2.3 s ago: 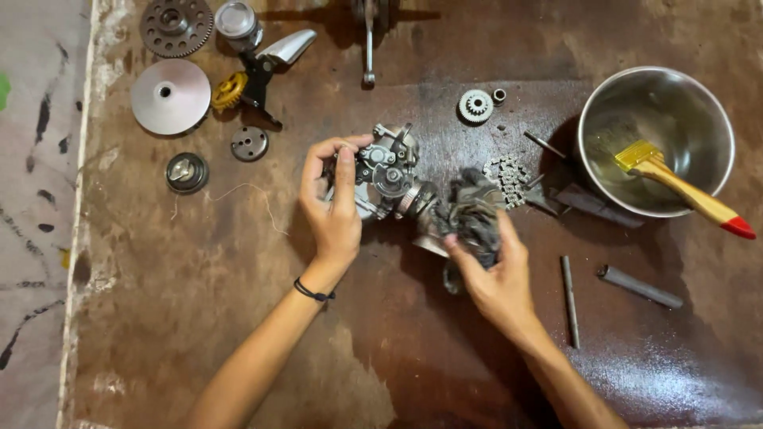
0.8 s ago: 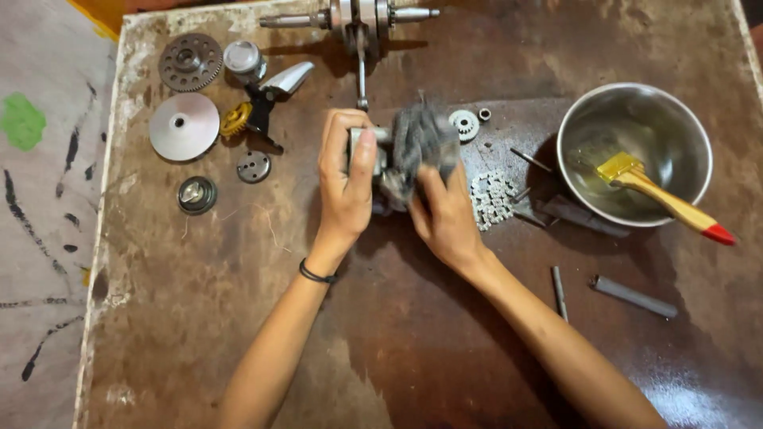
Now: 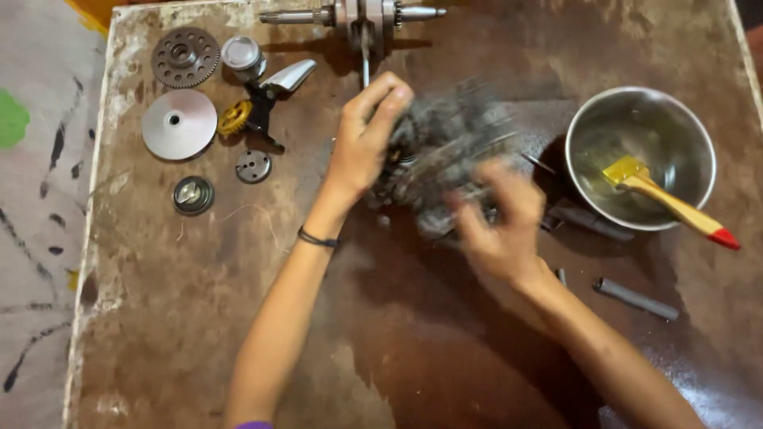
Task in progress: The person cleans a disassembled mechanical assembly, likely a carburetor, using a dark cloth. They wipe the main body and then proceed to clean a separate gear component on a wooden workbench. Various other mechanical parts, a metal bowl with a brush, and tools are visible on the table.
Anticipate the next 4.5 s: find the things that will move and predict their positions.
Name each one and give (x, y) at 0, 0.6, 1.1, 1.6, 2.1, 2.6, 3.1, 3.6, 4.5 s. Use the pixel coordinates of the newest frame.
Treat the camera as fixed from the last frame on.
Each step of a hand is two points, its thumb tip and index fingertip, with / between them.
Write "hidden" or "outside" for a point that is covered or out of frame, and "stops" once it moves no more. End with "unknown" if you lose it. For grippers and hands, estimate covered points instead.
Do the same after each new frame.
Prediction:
metal carburetor: (387, 161) (402, 141) (395, 132) (378, 138) (382, 148) (416, 160) (411, 153) (403, 171) (412, 153)
dark gray cloth: (447, 155) (443, 145) (459, 155) (428, 160) (424, 172) (399, 223) (430, 188) (433, 193) (411, 213)
left hand: (404, 92)/(399, 112) (397, 93)/(406, 99) (368, 93)/(406, 118) (346, 77)/(397, 123) (397, 90)/(410, 132) (451, 113)/(419, 121) (432, 83)/(394, 81) (426, 95)/(404, 127) (414, 96)/(432, 134)
right hand: (458, 193)/(469, 176) (459, 203)/(449, 162) (480, 200)/(452, 163) (444, 196)/(419, 166) (442, 208)/(420, 183) (425, 249)/(417, 237) (453, 215)/(431, 180) (461, 216)/(449, 187) (455, 215)/(441, 192)

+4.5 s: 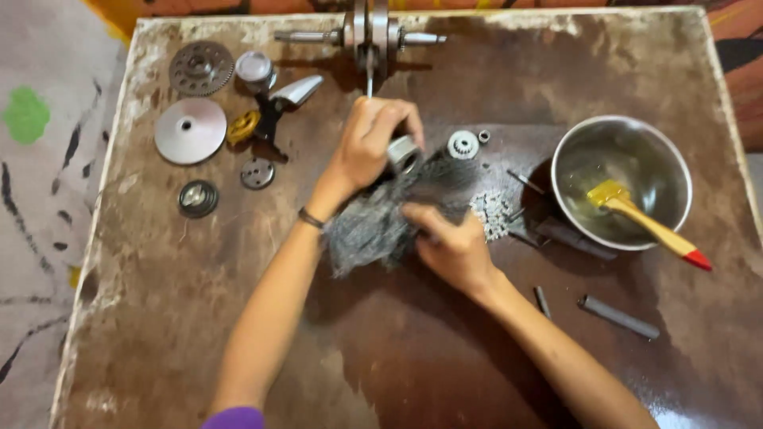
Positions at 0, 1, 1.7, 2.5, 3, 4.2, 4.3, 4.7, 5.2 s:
metal carburetor: (399, 161) (345, 136) (321, 127) stops
dark gray cloth: (396, 214) (525, 289) (531, 347) (538, 287) (436, 261) (465, 255) (465, 258) (473, 263) (477, 265)
small white gear: (463, 145) (463, 145) (470, 146) (429, 264) hidden (418, 264) (418, 263) (420, 261) (424, 260)
left hand: (399, 104)/(417, 141) (315, 41)/(344, 81) (474, 172)/(463, 121) (423, 290)/(433, 252) (419, 276)/(411, 250) (424, 290)/(414, 256) stops
right hand: (437, 218)/(423, 195) (540, 312)/(537, 278) (556, 382)/(548, 337) (534, 304)/(539, 299) (437, 306)/(431, 268) (453, 282)/(454, 259) (460, 289)/(456, 263) (467, 293)/(451, 268) (473, 298)/(444, 272)

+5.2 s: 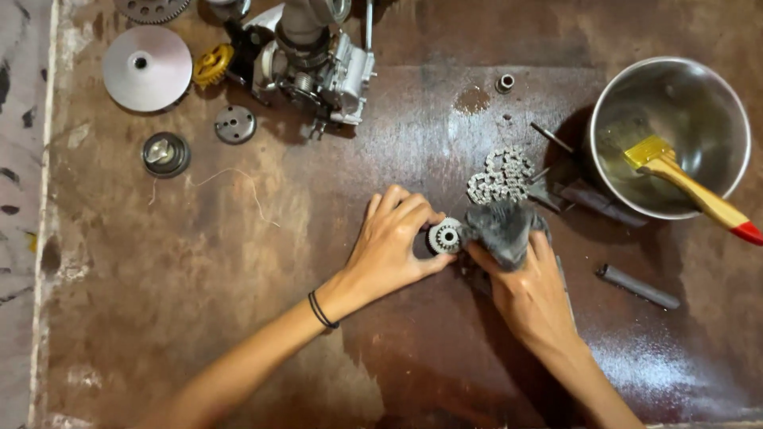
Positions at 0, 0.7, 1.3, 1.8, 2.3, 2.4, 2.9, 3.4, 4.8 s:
left hand: (445, 261)/(436, 225) (449, 260)/(438, 226) (447, 266)/(437, 230) (446, 269)/(443, 231) (429, 271)/(453, 229) (440, 275)/(462, 218) (451, 257)/(437, 218) (448, 262)/(444, 218) (441, 255)/(444, 216)
right hand: (495, 270)/(464, 243) (496, 264)/(467, 238) (496, 266)/(468, 242) (497, 267)/(466, 240) (502, 280)/(469, 256) (504, 281)/(467, 255) (501, 262)/(465, 237) (501, 268)/(464, 240) (482, 260)/(450, 244)

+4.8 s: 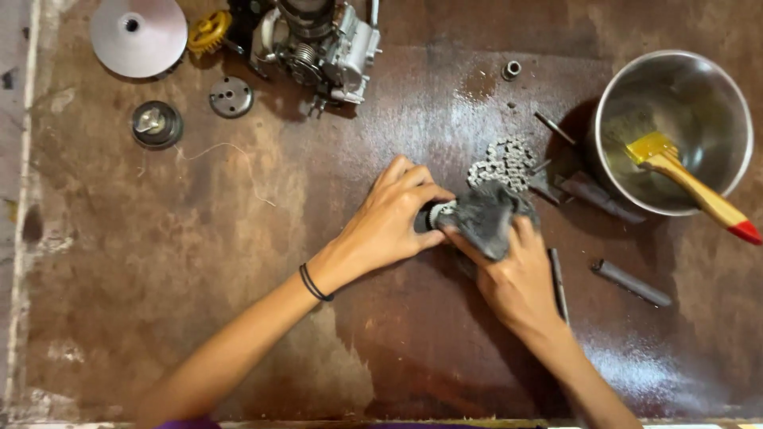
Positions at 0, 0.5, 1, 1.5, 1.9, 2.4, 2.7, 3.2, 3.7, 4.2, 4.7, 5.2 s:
dark gray cloth: (489, 218) (488, 211) (487, 208) (501, 205) (501, 218) (493, 220) (501, 216) (496, 217) (483, 215) (469, 217) (467, 194) (467, 207)
right hand: (481, 243)/(450, 225) (477, 246)/(444, 223) (486, 244)/(445, 220) (490, 238)/(449, 216) (489, 247)/(451, 222) (485, 249)/(448, 226) (487, 248)/(470, 215) (481, 244)/(464, 217) (466, 238)/(466, 214) (457, 239)/(457, 215) (464, 234)/(442, 217) (469, 243)/(442, 228)

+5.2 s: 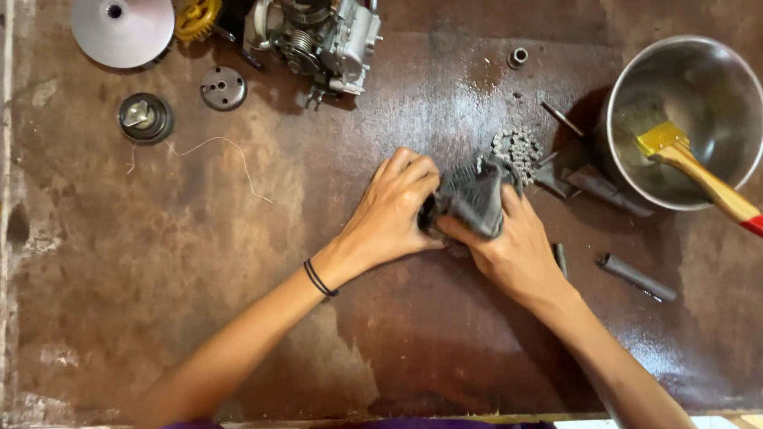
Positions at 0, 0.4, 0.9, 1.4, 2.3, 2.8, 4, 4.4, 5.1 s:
dark gray cloth: (471, 200) (474, 200) (525, 217) (505, 191) (506, 186) (505, 185) (499, 186) (506, 193) (519, 198)
left hand: (442, 242)/(439, 184) (440, 248)/(438, 186) (449, 234)/(449, 193) (456, 241)/(447, 182) (448, 234)/(446, 194) (451, 237)/(449, 195) (436, 230)/(446, 188) (434, 230)/(444, 188) (455, 237)/(439, 170)
right hand: (473, 237)/(445, 222) (469, 235)/(440, 216) (501, 238)/(482, 223) (486, 222)/(480, 195) (491, 219)/(486, 194) (488, 220)/(480, 194) (485, 222)/(479, 195) (487, 224)/(481, 197) (504, 216)/(499, 194)

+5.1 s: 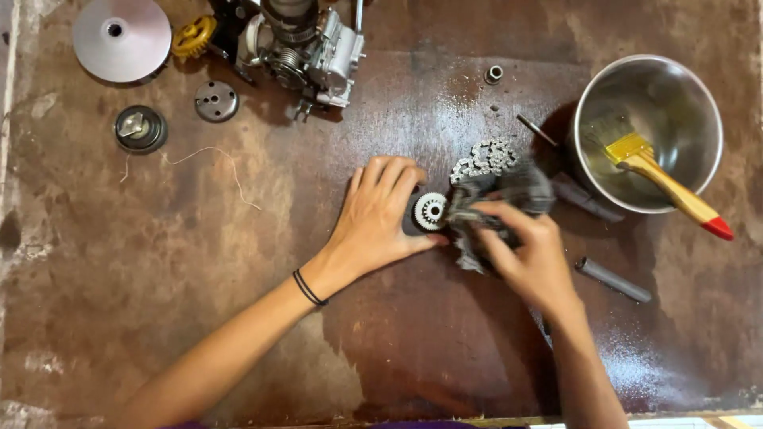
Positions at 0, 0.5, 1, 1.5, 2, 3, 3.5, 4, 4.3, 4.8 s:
dark gray cloth: (500, 207) (479, 197) (486, 191) (484, 200) (484, 189) (462, 198) (481, 239) (466, 217) (466, 219) (461, 215)
small white gear: (432, 211) (427, 214) (431, 214) (432, 216) (435, 220) (417, 223) (432, 218) hidden hidden hidden
left hand: (440, 245)/(423, 181) (432, 236)/(422, 199) (436, 239)/(425, 202) (430, 235)/(420, 199) (433, 244)/(429, 206) (430, 247)/(421, 205) (424, 249)/(426, 205) (435, 239)/(420, 206) (435, 235)/(422, 204) (430, 247)/(425, 200)
right hand: (486, 225)/(481, 204) (471, 227)/(465, 203) (472, 228)/(462, 204) (493, 232)/(453, 204) (492, 226)/(452, 205) (461, 238)/(431, 229) (460, 264)/(442, 222) (457, 250)/(446, 216) (455, 243)/(454, 217) (455, 237)/(461, 213)

